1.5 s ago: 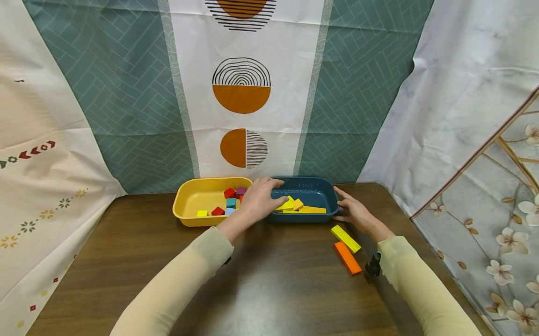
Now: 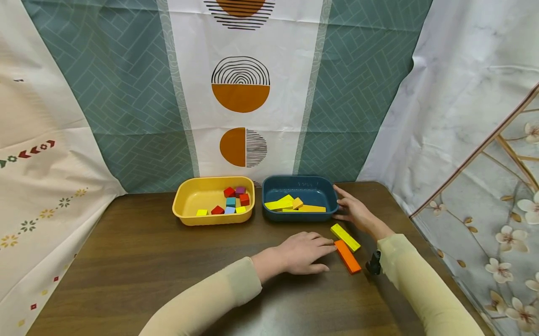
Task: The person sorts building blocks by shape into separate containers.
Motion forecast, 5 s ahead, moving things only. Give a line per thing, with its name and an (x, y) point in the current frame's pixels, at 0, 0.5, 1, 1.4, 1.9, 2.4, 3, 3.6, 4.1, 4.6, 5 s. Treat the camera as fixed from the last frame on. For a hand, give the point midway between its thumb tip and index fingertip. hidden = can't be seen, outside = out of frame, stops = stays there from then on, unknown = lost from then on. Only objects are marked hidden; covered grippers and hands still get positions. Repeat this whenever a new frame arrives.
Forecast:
long orange block: (348, 257) (348, 257) (344, 257) (341, 258) (323, 260) (310, 255) (308, 255) (308, 254) (309, 247) (310, 235) (304, 219)

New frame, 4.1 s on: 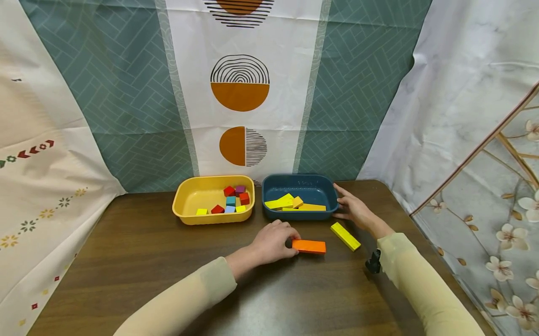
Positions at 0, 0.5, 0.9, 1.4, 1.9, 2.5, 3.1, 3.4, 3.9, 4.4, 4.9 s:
long orange block: (309, 246) (309, 234) (304, 219) (297, 201) (293, 191) (294, 186) (295, 184) (295, 185) (310, 195) stops
left hand: (297, 248) (297, 237) (291, 222) (285, 205) (280, 196) (282, 190) (284, 189) (285, 190) (289, 189) (292, 190) (316, 207)

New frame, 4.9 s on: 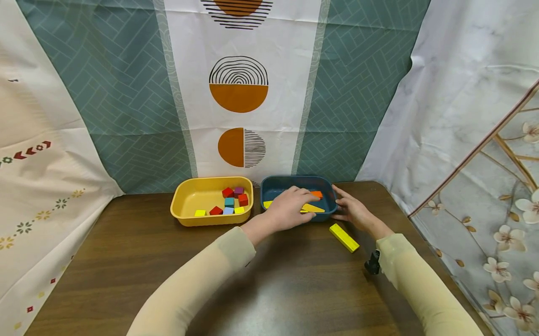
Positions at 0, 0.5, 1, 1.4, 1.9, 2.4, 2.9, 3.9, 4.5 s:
long yellow block: (344, 238) (344, 238) (344, 238) (344, 237) (344, 237) (334, 242) (316, 250) (284, 263) (285, 264)
left hand: (315, 208) (332, 246) (339, 256) (341, 254) (341, 254) (329, 258) (311, 267) (285, 285) (276, 256)

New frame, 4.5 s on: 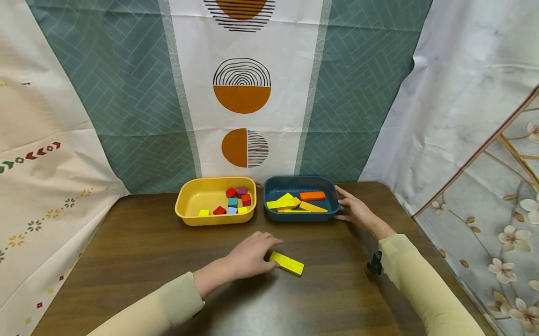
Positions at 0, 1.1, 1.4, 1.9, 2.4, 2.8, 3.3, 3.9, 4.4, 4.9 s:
long yellow block: (287, 263) (287, 263) (287, 263) (287, 263) (287, 254) (286, 239) (283, 213) (286, 191) (288, 184) (289, 183)
left hand: (279, 255) (274, 259) (276, 259) (275, 261) (274, 253) (273, 241) (269, 216) (272, 196) (276, 187) (277, 186)

